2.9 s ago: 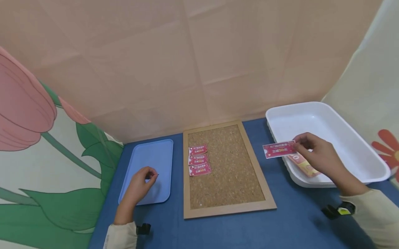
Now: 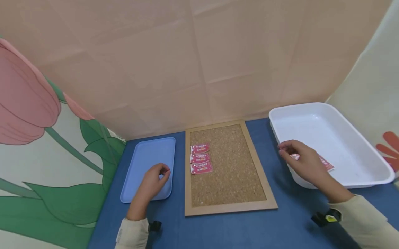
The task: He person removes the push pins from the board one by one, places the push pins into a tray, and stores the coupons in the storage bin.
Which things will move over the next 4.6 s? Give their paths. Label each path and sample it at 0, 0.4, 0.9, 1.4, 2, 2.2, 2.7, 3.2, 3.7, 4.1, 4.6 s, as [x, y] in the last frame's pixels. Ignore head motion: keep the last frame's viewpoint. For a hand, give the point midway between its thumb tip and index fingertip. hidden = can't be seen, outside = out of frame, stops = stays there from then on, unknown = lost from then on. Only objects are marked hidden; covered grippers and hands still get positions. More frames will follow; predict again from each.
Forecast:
left hand: [177, 172] [188, 168] [196, 165] [200, 164] stops
right hand: [287, 150] [254, 159] [240, 162] [231, 162] [224, 159] [223, 158] [219, 154] [218, 157] [217, 160] stops

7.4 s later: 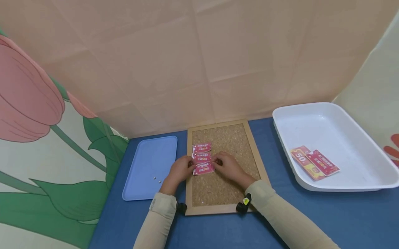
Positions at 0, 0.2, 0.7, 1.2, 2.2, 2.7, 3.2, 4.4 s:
small metal push pin: [196, 165] [196, 165] [196, 165] [196, 165] [196, 165] [196, 166] [196, 167] [186, 170]
left hand: [203, 166] [203, 166] [203, 166] [203, 166] [203, 166] [203, 168] [202, 168] [193, 169]

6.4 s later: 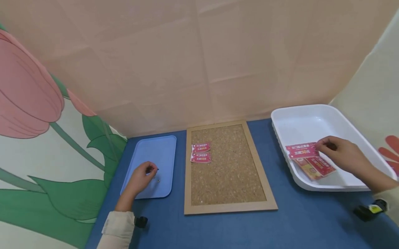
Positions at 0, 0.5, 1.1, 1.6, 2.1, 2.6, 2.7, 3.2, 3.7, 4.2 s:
pink coupon: [302, 150] [312, 152] [309, 154] [311, 157] [315, 168] stops
small metal push pin: [158, 169] [158, 172] [156, 176] [157, 179] stops
left hand: [164, 170] [164, 173] [162, 175] [162, 176] [163, 174] [172, 165] [174, 163] [182, 157] [190, 153] [199, 149]
right hand: [323, 146] [334, 148] [334, 151] [334, 152] [326, 149] [295, 144] [288, 144] [263, 150] [249, 154] [241, 155]

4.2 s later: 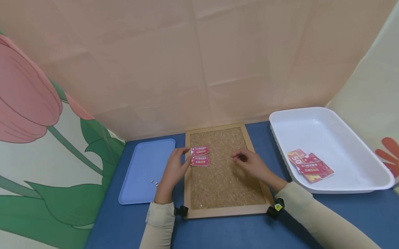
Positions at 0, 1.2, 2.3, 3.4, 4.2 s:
left hand: [198, 152] [203, 156] [204, 158] [200, 157] [200, 158]
right hand: [240, 158] [224, 154] [217, 153] [216, 157] [215, 157]

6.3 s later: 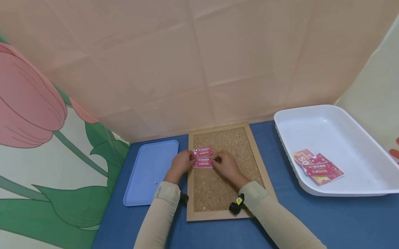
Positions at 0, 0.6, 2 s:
pink coupon: [203, 163] [203, 163] [226, 149]
small metal push pin: [196, 159] [196, 159] [183, 160]
left hand: [203, 160] [203, 161] [190, 161]
right hand: [219, 161] [219, 161] [243, 143]

